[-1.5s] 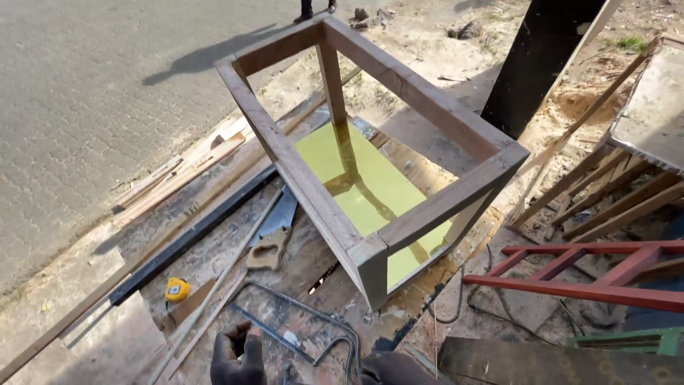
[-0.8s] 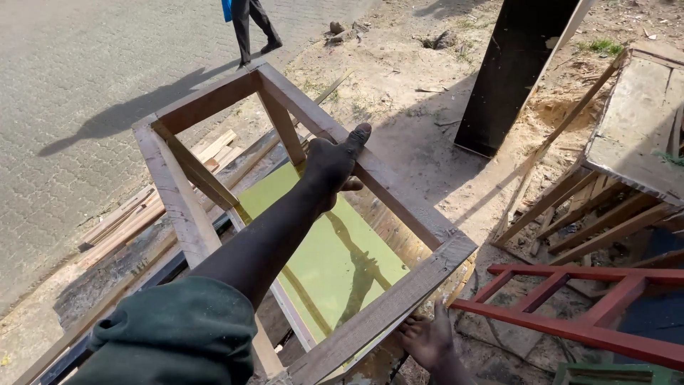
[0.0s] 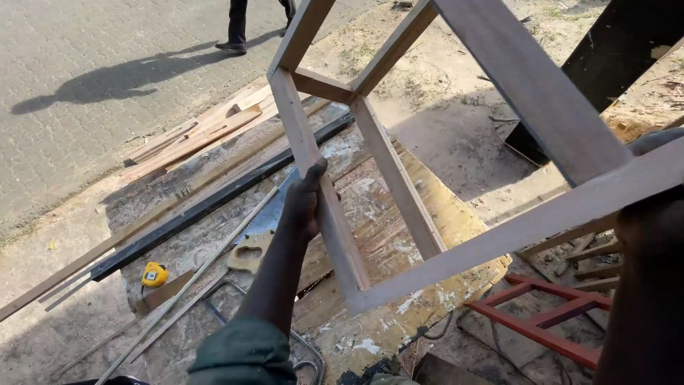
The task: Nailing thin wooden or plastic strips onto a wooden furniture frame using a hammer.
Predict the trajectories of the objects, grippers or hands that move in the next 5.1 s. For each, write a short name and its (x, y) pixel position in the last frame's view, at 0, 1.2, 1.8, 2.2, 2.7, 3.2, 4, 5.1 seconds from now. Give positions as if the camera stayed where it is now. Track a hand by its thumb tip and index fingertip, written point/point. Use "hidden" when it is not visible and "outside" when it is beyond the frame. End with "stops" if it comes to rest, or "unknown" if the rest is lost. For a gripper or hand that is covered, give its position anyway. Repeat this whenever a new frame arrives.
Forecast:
wooden furniture frame with panel: (449, 150) (356, 231) (363, 207) stops
short thin wooden strip: hidden (202, 353) (481, 327) (434, 302) (451, 294) (453, 328) (326, 366) (318, 317)
long thin pale strip: (192, 281) (192, 281) (192, 281) (192, 281) (192, 281) (192, 281) (192, 281) (176, 268)
left hand: (321, 163)/(326, 171) outside (351, 368)/(354, 354) (384, 360)/(375, 354) outside outside outside (129, 329)/(138, 329)
right hand: (653, 179)/(652, 168) outside/(446, 376) (491, 329)/(484, 336) (455, 286)/(453, 300) (457, 286)/(450, 297) (453, 319)/(447, 329) (297, 367)/outside (326, 380)/outside

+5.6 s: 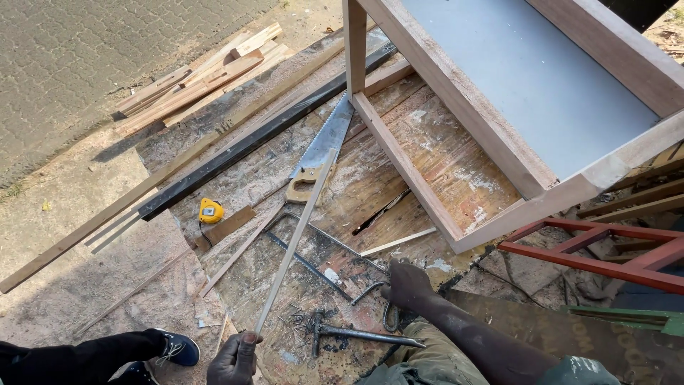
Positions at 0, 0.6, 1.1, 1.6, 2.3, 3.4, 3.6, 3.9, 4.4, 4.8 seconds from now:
wooden furniture frame with panel: (513, 107) (513, 107) (513, 107) (545, 86) (473, 167) stops
long thin pale strip: (286, 262) (416, 253) (568, 243) (580, 197) (433, 346) (336, 309) (335, 313) (326, 315) (296, 326) (305, 317)
metal-frame hacksaw: (333, 262) (384, 307) (651, 381) (610, 355) (650, 293) outside outside outside (466, 351) (437, 332)
right hand: (384, 289)/(392, 275) (474, 303)/(467, 319) outside outside outside outside outside outside outside outside

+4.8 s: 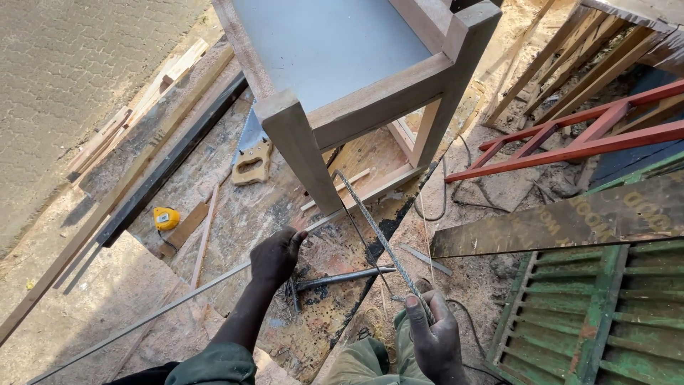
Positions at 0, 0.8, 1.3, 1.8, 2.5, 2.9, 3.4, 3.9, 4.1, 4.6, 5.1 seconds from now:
long thin pale strip: (251, 263) (254, 266) (257, 261) (257, 257) (254, 253) (252, 252) (248, 251) (242, 245) (248, 246) (237, 246) (227, 246)
metal-frame hacksaw: (379, 241) (383, 230) (374, 234) (371, 237) (373, 239) (373, 237) (369, 232) (366, 227) (351, 202) (368, 229) (369, 236)
left hand: (305, 235)/(296, 245) (294, 243)/(289, 253) (333, 222)/(320, 208) (334, 218)/(321, 210) (333, 217)/(322, 205) (333, 216)/(320, 207) (333, 215)/(320, 207) (332, 211)/(319, 205) (332, 214)/(317, 199) (326, 219)/(317, 203) (325, 219)/(316, 203)
right hand: (411, 299)/(413, 315) (426, 296)/(425, 312) (415, 294)/(416, 309) (405, 300)/(405, 311) (413, 308)/(412, 322) (414, 305)/(408, 314) (405, 297)/(406, 311) (402, 290)/(403, 304) (368, 242)/(376, 254) (406, 294)/(406, 306) (407, 302)/(408, 312)

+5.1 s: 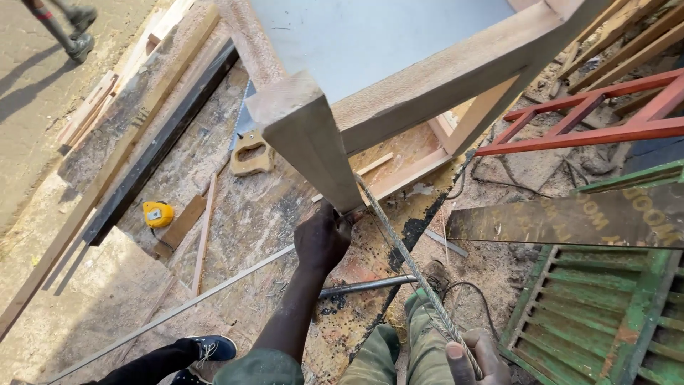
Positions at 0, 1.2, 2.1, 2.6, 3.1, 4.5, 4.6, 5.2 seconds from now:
wooden furniture frame with panel: (385, 59) (385, 59) (385, 59) (339, 30) (352, 37) (394, 30) stops
long thin pale strip: (230, 281) (215, 285) (181, 258) (219, 248) stops
metal-frame hacksaw: (408, 262) (404, 248) (469, 101) (495, 42) outside hidden hidden hidden
short cut piece of pale strip: hidden hidden (411, 150) hidden hidden hidden hidden (424, 176)
left hand: (346, 223)/(336, 204) (350, 221)/(337, 202) (379, 244)/(374, 238) (427, 177)/(425, 167) (432, 169)/(437, 168) (411, 189)/(410, 173) (388, 196)/(390, 195) (380, 196)/(376, 208)
right hand: (454, 343)/(452, 349) (434, 310)/(435, 330) unknown

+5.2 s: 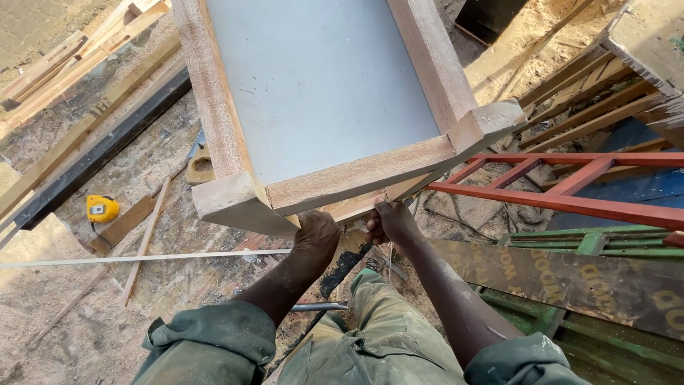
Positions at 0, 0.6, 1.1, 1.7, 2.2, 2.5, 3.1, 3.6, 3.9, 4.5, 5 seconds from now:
left hand: (318, 224)/(313, 234) (320, 229)/(311, 238) (322, 222)/(315, 225) (341, 222)/(338, 221) (339, 223)/(338, 221) (339, 220)/(337, 219) (324, 225)/(322, 228) (320, 232)/(313, 232) (315, 229)/(309, 234) (324, 228)/(324, 227) (338, 227)/(338, 220)

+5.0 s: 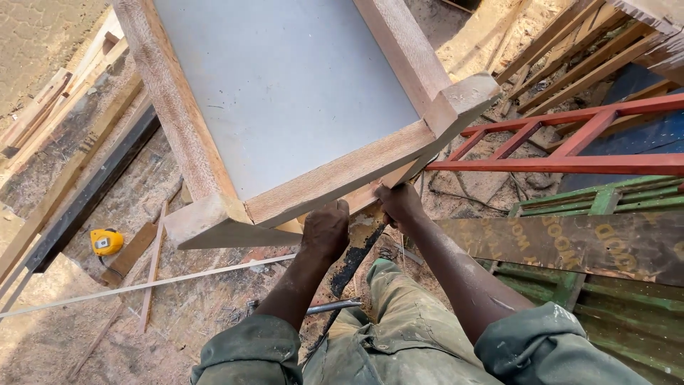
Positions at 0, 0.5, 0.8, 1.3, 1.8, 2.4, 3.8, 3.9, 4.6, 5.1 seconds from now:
metal-handled hammer: (323, 308) (323, 308) (323, 308) (323, 308) (323, 308) (267, 334) (414, 276) (411, 267) (400, 227) (420, 240)
short cut piece of pale strip: (363, 210) (365, 206) (361, 212) (359, 211) (346, 218) (346, 218) (375, 208) (374, 206) (378, 204) (383, 198)
left hand: (339, 224)/(338, 217) (340, 224)/(337, 216) (321, 231)/(317, 228) (316, 231)/(313, 235) (344, 283)/(337, 280) (212, 318)/(208, 329) (364, 204)/(372, 203) (366, 202)/(372, 202) (373, 199)/(372, 202) (381, 207)/(371, 192)
right hand: (378, 188)/(379, 201) (384, 200)/(381, 207) (379, 191)/(381, 205) (382, 193)/(379, 207) (362, 240)/(371, 251) (300, 337)/(301, 323) (426, 305)/(423, 333) (424, 296)/(421, 323) (410, 261)/(412, 281) (429, 274)/(427, 300)

